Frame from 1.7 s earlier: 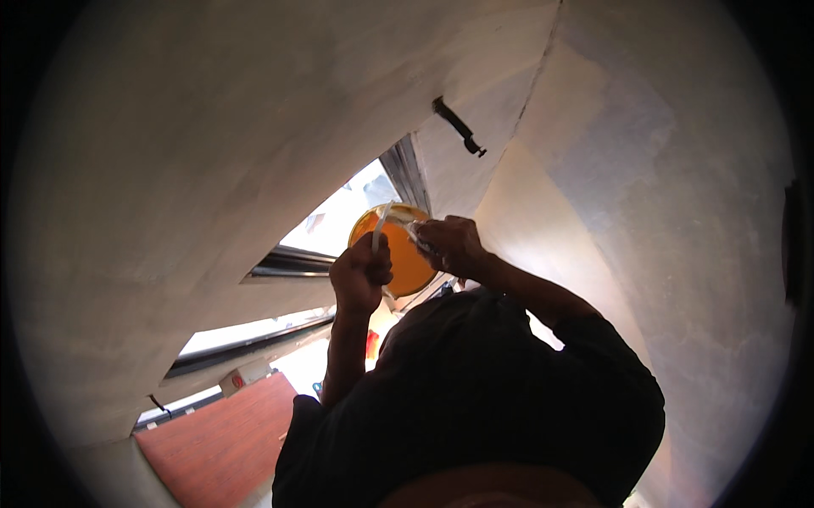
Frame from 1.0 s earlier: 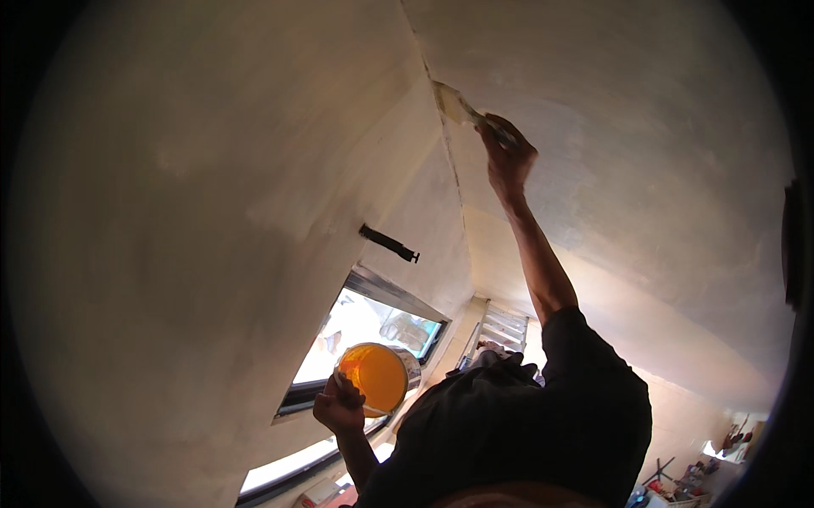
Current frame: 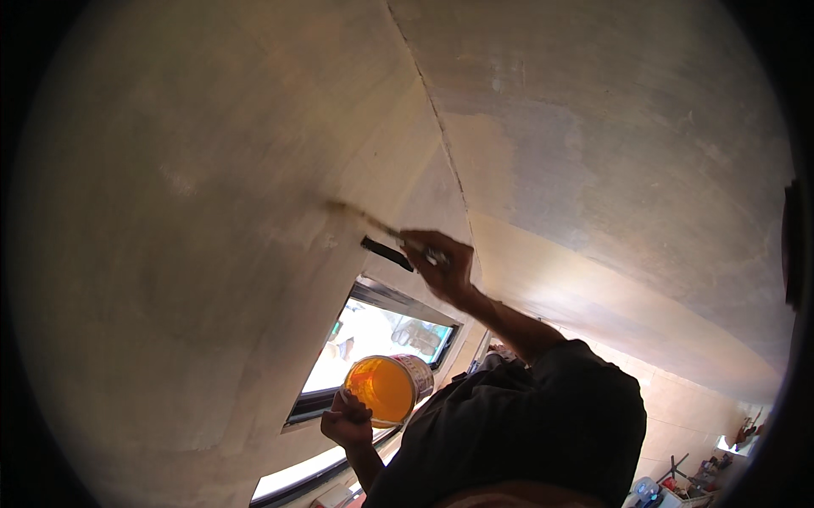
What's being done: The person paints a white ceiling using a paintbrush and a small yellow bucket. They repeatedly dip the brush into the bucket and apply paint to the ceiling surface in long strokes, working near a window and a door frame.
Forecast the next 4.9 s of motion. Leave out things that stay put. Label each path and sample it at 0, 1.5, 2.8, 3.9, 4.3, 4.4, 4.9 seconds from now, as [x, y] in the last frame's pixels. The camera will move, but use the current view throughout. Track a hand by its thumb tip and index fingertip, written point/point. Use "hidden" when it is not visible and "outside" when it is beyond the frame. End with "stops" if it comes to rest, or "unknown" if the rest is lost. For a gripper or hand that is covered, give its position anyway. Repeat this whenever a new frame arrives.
small yellow paint bucket: [385, 390] [386, 403] [375, 405] [380, 393] stops
wide paintbrush: [385, 229] [444, 101] [406, 299] [389, 364] [391, 363] [392, 364] [379, 362]
left hand: [334, 408]/[346, 389] [341, 422]/[349, 408] [343, 422]/[351, 399] [356, 397]/[368, 380] [348, 396]/[363, 375] [347, 399]/[363, 374] [353, 396]/[364, 374]
right hand: [411, 240]/[412, 226] [455, 117]/[462, 109] [431, 289]/[427, 279] [394, 366]/[399, 359] [395, 367]/[398, 361] [396, 367]/[399, 361] [393, 368]/[393, 359]

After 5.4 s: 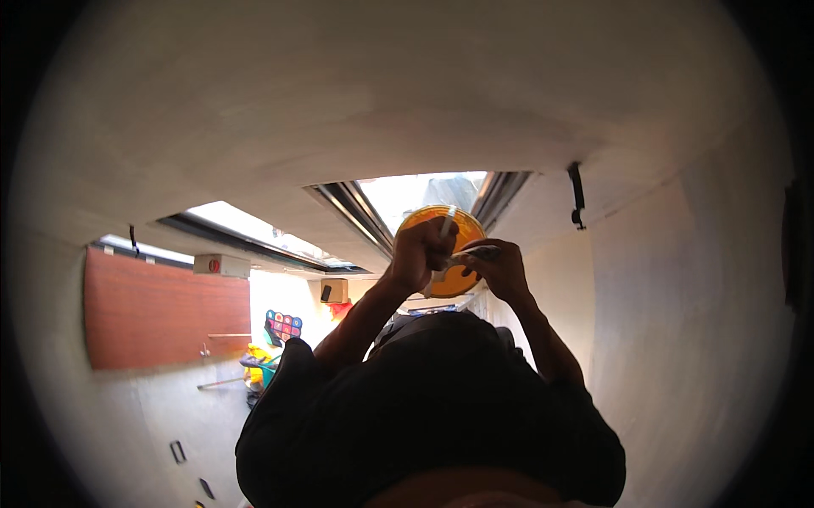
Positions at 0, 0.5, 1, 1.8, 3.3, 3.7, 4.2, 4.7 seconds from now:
small yellow paint bucket: [444, 251] [436, 254] [442, 250] [434, 254] [391, 263] [401, 266] [395, 269] [409, 259]
wide paintbrush: [455, 259] [471, 232] [452, 259] [447, 265] [555, 154] [469, 178] [415, 153] [651, 206]
left hand: [438, 232]/[452, 232] [441, 230]/[450, 232] [430, 224]/[445, 227] [416, 231]/[429, 231] [367, 254]/[378, 247] [373, 253]/[386, 248] [353, 254]/[371, 246] [360, 244]/[381, 240]
right hand: [467, 259]/[466, 251] [478, 248]/[481, 236] [462, 261]/[461, 254] [465, 274]/[465, 260] [581, 199]/[586, 186] [497, 216]/[498, 200] [436, 186]/[441, 166] [649, 241]/[657, 234]

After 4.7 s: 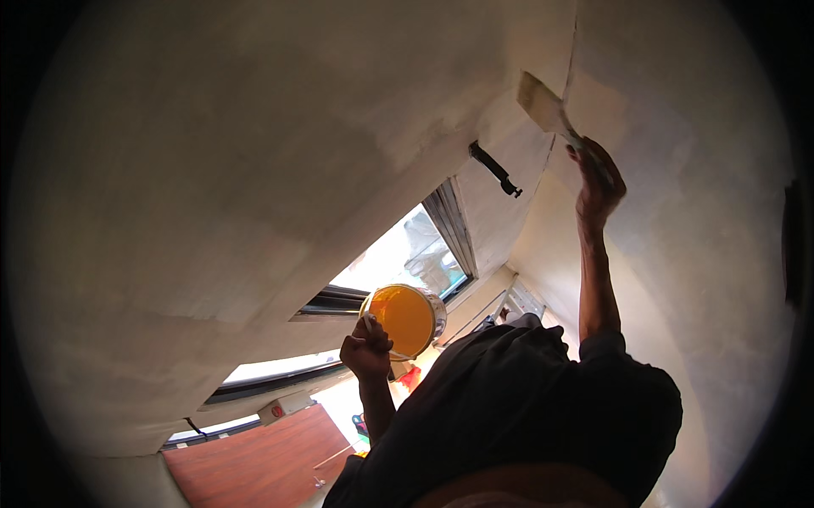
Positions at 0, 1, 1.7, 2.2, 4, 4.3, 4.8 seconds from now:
small yellow paint bucket: [403, 321] [407, 331] [416, 321] [409, 332] [441, 306] stops
wide paintbrush: [560, 122] [388, 207] [421, 201] [408, 272] [482, 277] [445, 286] [436, 286]
left hand: [357, 336]/[371, 322] [365, 344]/[376, 327] [372, 334]/[385, 317] [374, 339]/[383, 325] [420, 310]/[431, 303] [430, 317]/[446, 301] [442, 318]/[445, 302]
right hand: [582, 153]/[584, 140] [425, 225]/[419, 207] [440, 247]/[440, 235] [445, 282]/[439, 265] [498, 301]/[506, 300] [463, 310]/[469, 306] [453, 314]/[452, 306]

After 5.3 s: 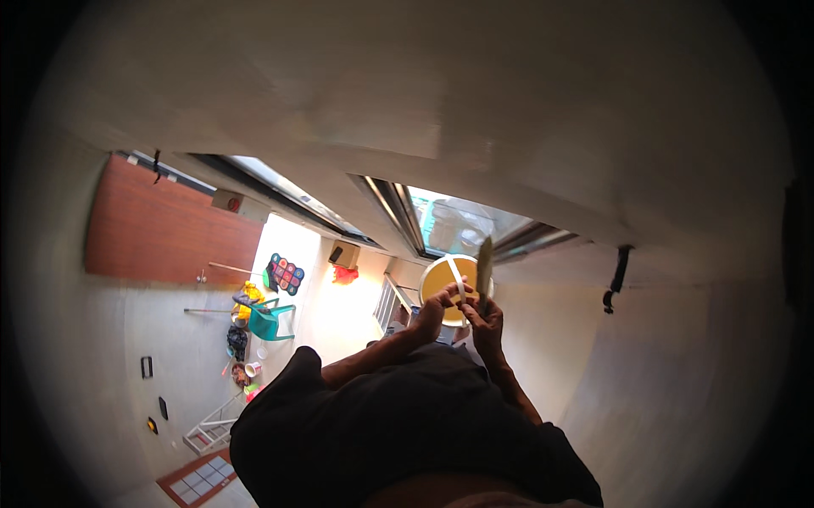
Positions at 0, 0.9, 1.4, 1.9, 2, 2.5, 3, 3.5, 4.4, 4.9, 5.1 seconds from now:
small yellow paint bucket: [455, 290] [466, 295] [471, 287] [470, 296] [471, 296] [464, 283] [461, 284] [473, 283] [457, 275] stops
wide paintbrush: [485, 277] [467, 277] [465, 262] [458, 264] [460, 264] [466, 269] [458, 266] [467, 267] [458, 263] stops
left hand: [450, 301]/[470, 287] [440, 299]/[464, 296] [449, 296]/[459, 292] [449, 295]/[451, 293] [451, 296]/[453, 293] [451, 286]/[450, 282] [449, 286]/[445, 280] [459, 284]/[457, 278] [446, 277]/[445, 273] stops
right hand: [467, 305]/[468, 300] [460, 310]/[464, 303] [461, 305]/[474, 297] [448, 309]/[462, 301] [447, 308]/[463, 300] [476, 314]/[490, 307] [602, 297]/[622, 294] [608, 294]/[623, 296] [625, 281]/[628, 288] [630, 274]/[632, 283] [636, 268]/[638, 279]

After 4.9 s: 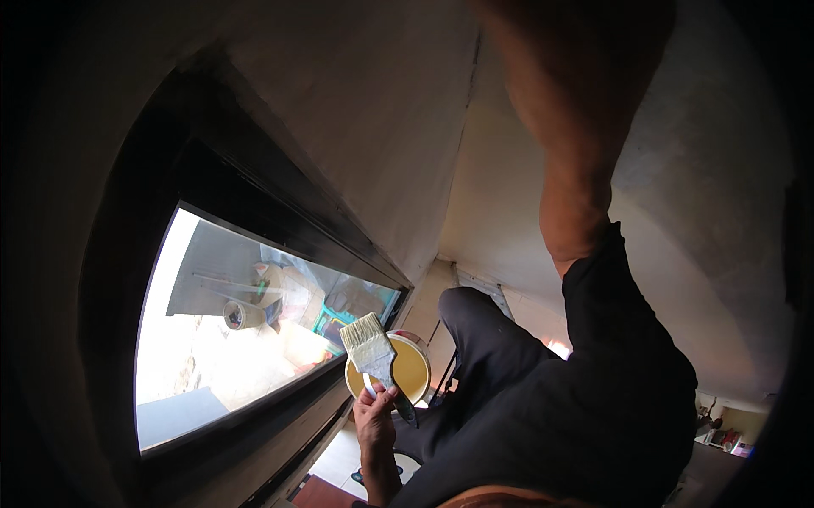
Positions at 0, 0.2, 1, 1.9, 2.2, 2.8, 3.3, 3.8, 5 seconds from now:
small yellow paint bucket: [389, 368] [389, 367] [389, 366] [389, 357] [387, 379] [403, 396] [403, 395] [396, 398] [393, 401]
wide paintbrush: [378, 363] [374, 359] [367, 345] [354, 347] [367, 351] [377, 368] [363, 371] [403, 317] [456, 327]
left hand: [389, 391]/[382, 387] [386, 388]/[379, 386] [384, 361]/[377, 353] [380, 362]/[375, 362] [387, 366]/[382, 369] [397, 382]/[393, 382] [389, 388]/[386, 386] [382, 392]/[389, 384] [358, 409]/[356, 377]
right hand: outside outside outside outside outside [438, 380]/[441, 347] [413, 406]/[404, 391] [462, 333]/[445, 325] [514, 269]/[491, 275]

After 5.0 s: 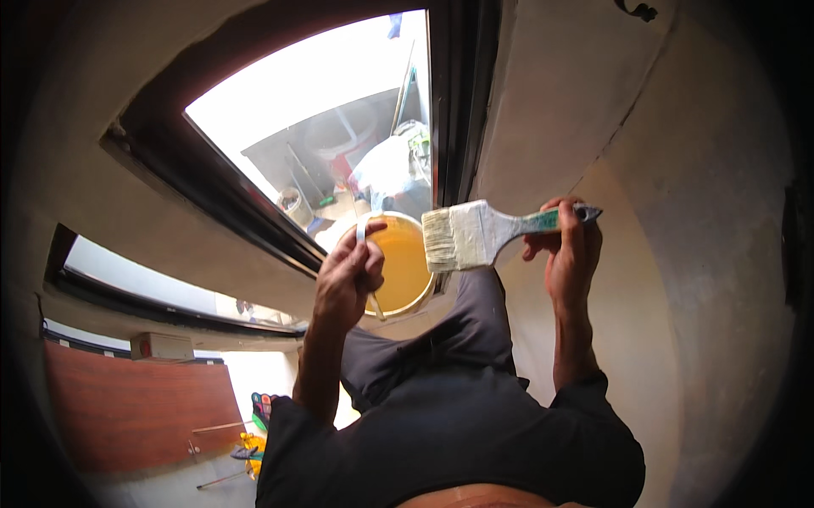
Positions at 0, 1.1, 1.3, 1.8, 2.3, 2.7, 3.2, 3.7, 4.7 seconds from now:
small yellow paint bucket: [388, 267] [413, 282] [411, 281] [401, 278] [403, 279] [407, 283] [416, 284] [415, 286] [416, 277]
wide paintbrush: [496, 230] [432, 250] [430, 252] [425, 249] [415, 262] [424, 252] [417, 257] [401, 255] [419, 272]
left hand: [360, 238]/[381, 223] [372, 226]/[422, 239] [373, 227]/[419, 238] [366, 229]/[408, 235] [378, 229]/[403, 236] [382, 246]/[402, 246] [374, 236]/[398, 247] [373, 243]/[394, 246] [391, 242]/[407, 241]
right hand: [571, 204]/[549, 208] [424, 261]/[433, 245] [425, 264]/[433, 249] [424, 262]/[428, 239] [412, 269]/[415, 273] [434, 269]/[440, 250] [414, 265]/[422, 255] [413, 273]/[416, 252] [414, 278]/[415, 271]

